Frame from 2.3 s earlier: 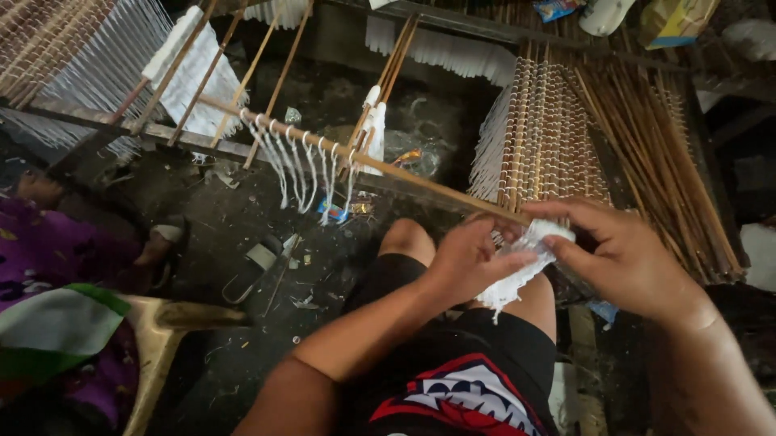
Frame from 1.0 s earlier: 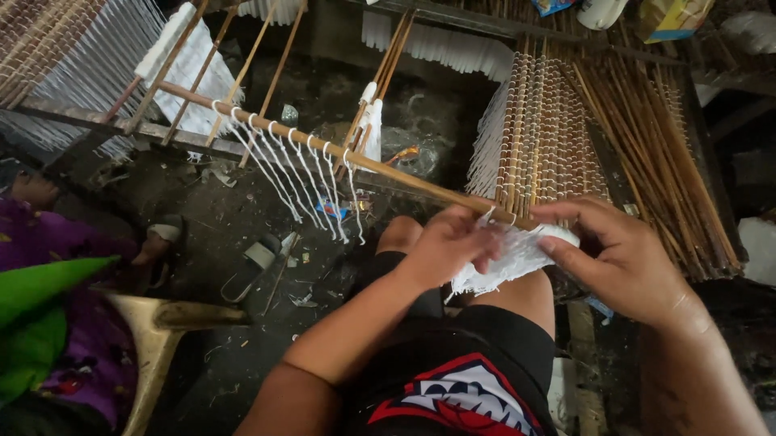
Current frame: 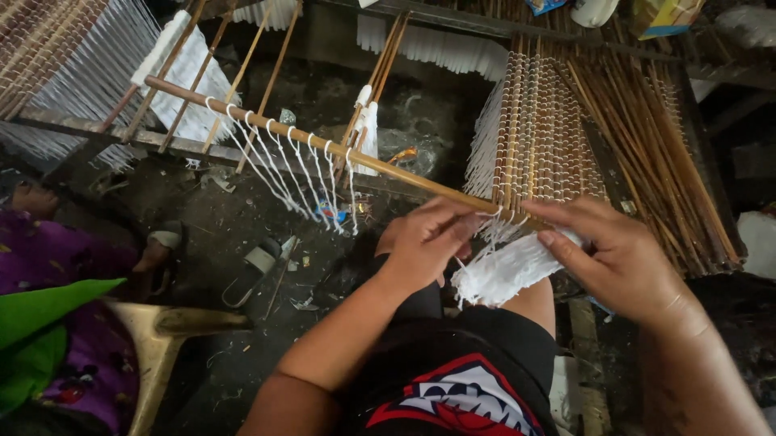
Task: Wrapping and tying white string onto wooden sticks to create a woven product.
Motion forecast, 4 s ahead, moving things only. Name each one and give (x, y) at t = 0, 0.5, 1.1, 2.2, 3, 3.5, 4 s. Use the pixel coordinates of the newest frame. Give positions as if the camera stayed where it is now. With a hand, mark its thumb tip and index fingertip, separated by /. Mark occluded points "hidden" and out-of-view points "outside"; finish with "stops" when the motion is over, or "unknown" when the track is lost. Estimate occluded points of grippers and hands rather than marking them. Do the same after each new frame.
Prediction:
wooden stick with hanging white strings: (352, 155) (345, 152) (323, 138) (374, 140) (371, 150) (358, 167) (358, 170)
bundle of white strings: (512, 266) (511, 259) (501, 264) (526, 258) (522, 253) (512, 259) (509, 265)
left hand: (475, 226)/(487, 217) (456, 208)/(475, 204) (437, 199)/(431, 210) (376, 194)/(377, 207) (503, 244)/(497, 229) (479, 214)/(489, 210) (496, 230)/(492, 218)
right hand: (543, 242)/(527, 206) (546, 240)/(541, 217) (537, 241)/(515, 211) (573, 224)/(564, 195) (566, 224)/(532, 194) (556, 238)/(525, 208) (541, 241)/(518, 206)

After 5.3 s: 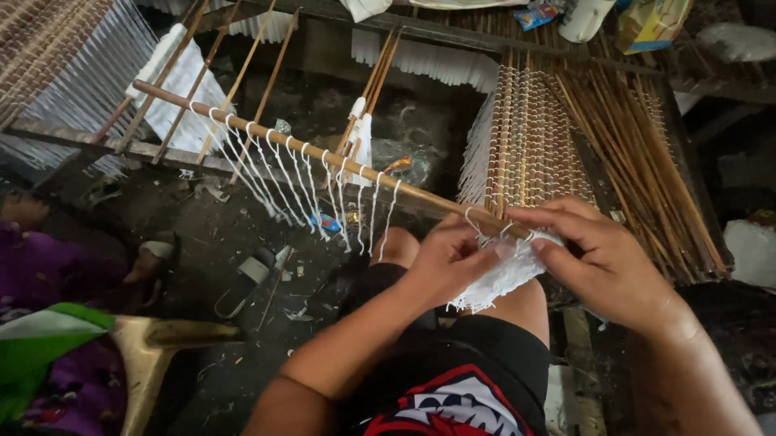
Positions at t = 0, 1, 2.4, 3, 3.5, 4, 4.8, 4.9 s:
wooden stick with hanging white strings: (339, 161) (341, 151) (315, 148) (341, 129) (356, 121) (325, 186) (281, 189) (284, 186)
bundle of white strings: (507, 269) (502, 267) (481, 266) (502, 255) (520, 229) (493, 250) (468, 278) (465, 275)
left hand: (499, 249)/(507, 230) (478, 235)/(483, 218) (411, 196)/(406, 208) (406, 213)/(407, 229) (406, 263)/(403, 271) (446, 218)/(482, 211) (405, 224)/(428, 223) (402, 221)/(425, 220)
right hand: (539, 245)/(512, 214) (536, 244)/(532, 227) (526, 242)/(507, 217) (550, 223)/(536, 198) (565, 194)/(544, 164) (495, 244)/(484, 228) (541, 247)/(520, 254) (525, 254)/(500, 265)

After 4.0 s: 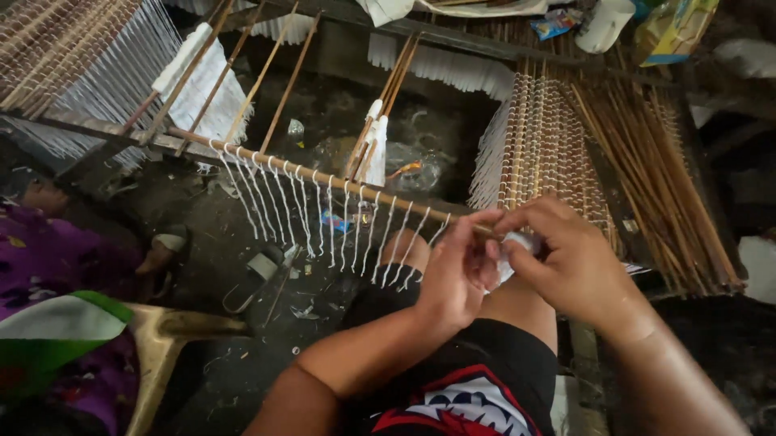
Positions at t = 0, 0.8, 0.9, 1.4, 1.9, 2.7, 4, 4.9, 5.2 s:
wooden stick with hanging white strings: (346, 185) (303, 186) (305, 184) (298, 173) (296, 191) (308, 169) (333, 146) (351, 142) (358, 145)
bundle of white strings: (509, 254) (483, 281) (479, 279) (489, 289) (494, 289) (507, 290) (517, 290) (526, 290) (526, 293)
left hand: (464, 222)/(498, 216) (422, 226)/(445, 226) (419, 223)/(442, 223) (492, 277)/(486, 271) (484, 270)/(493, 259) (483, 251)/(490, 249) (512, 261)/(510, 257) (511, 276)/(515, 255) (503, 268)/(505, 255)
right hand: (512, 249)/(501, 233) (557, 254)/(535, 260) (541, 260)/(514, 271) (548, 258)/(514, 242) (555, 264)/(514, 253) (580, 269)/(557, 312) (593, 273)/(566, 307) (602, 275)/(575, 303) (603, 276)/(582, 311)

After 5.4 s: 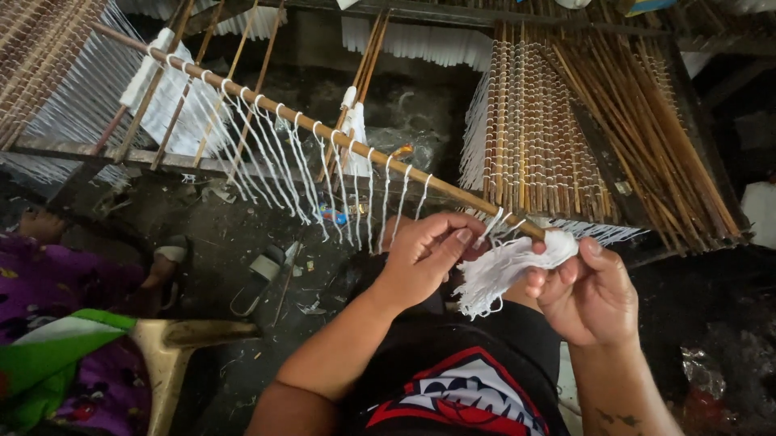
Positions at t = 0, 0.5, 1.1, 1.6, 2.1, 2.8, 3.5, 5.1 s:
wooden stick with hanging white strings: (325, 131) (324, 142) (330, 145) (334, 151) (318, 152) (308, 139) (318, 124) (580, 129)
bundle of white strings: (509, 266) (509, 268) (509, 267) (505, 267) (507, 271) (502, 272) (508, 251) hidden
left hand: (469, 236)/(483, 230) (484, 255)/(479, 246) (482, 248)/(482, 237) (462, 227)/(469, 219) (451, 223)/(467, 233) (437, 211)/(435, 225) (434, 206)/(438, 209) (330, 40)/(338, 4)
right hand: (587, 242)/(567, 277) (586, 242)/(555, 267) (587, 243)/(566, 284) (579, 242)/(555, 274) (578, 245)/(560, 287) (568, 249)/(540, 266) (570, 248)/(550, 236) unknown

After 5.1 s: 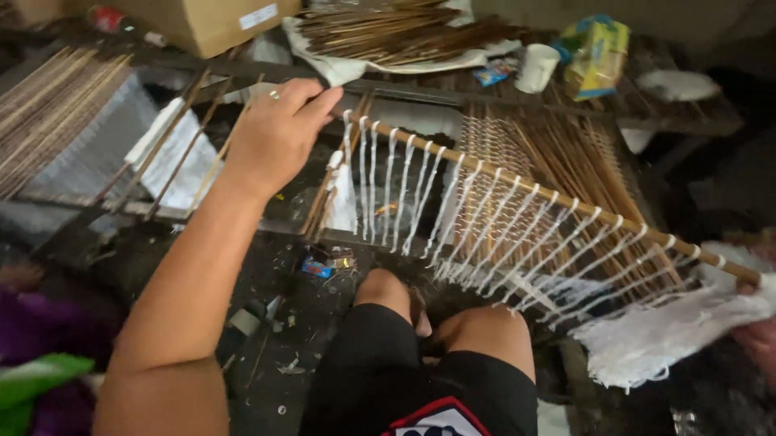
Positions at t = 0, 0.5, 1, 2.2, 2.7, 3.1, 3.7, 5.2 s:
wooden stick with hanging white strings: (533, 190) (549, 183) (542, 180) (427, 99) (425, 158) (453, 168) (462, 176) (457, 179)
bundle of white strings: hidden (708, 289) (762, 339) (519, 357) stops
left hand: (326, 115)/(334, 90) (340, 111)/(345, 114) (340, 104)/(347, 105) (368, 173)/(354, 179) (378, 217)/(364, 227) (430, 240)/(414, 248) (454, 235)/(435, 251) (453, 220)/(452, 198)

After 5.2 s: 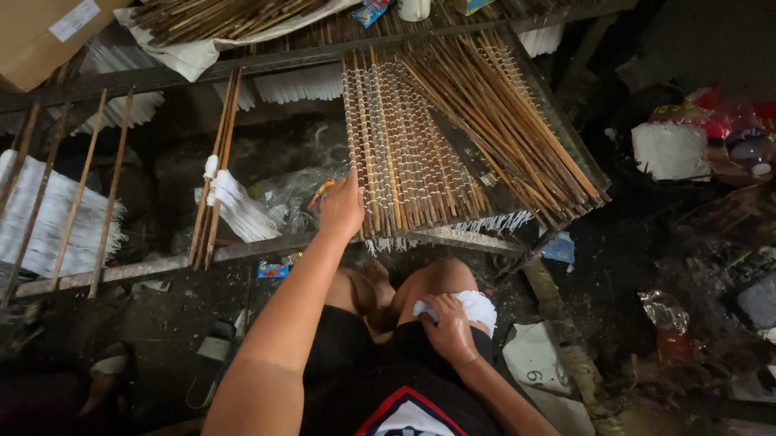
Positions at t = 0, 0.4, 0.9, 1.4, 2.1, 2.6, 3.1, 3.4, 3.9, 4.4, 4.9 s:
bundle of white strings: (467, 309) (466, 309) (467, 310) (466, 309) (495, 280) (508, 280) (506, 284) (507, 284) (516, 280) (523, 268) (470, 270)
bare wooden stick: hidden hidden hidden hidden (315, 196) (310, 234) (311, 232) (311, 234) (335, 245) (359, 248) (367, 251)
left hand: (361, 191)/(353, 167) (383, 164)/(353, 129) (523, 176)/(538, 158) (539, 125)/(527, 120) (200, 198)/(190, 188) (194, 228)/(189, 219) (197, 228)/(191, 219) (201, 230)/(196, 222) (225, 248)/(221, 243) (248, 259)/(246, 258) (248, 259)/(245, 254)
right hand: (422, 312)/(419, 297) (422, 312)/(418, 295) (421, 317)/(416, 305) (422, 313)/(414, 295) (504, 254)/(524, 235) (545, 244)/(569, 227) (535, 248)/(558, 232) (528, 251)/(555, 236) (534, 254)/(564, 238) (531, 243)/(570, 237) (486, 255)/(499, 237)

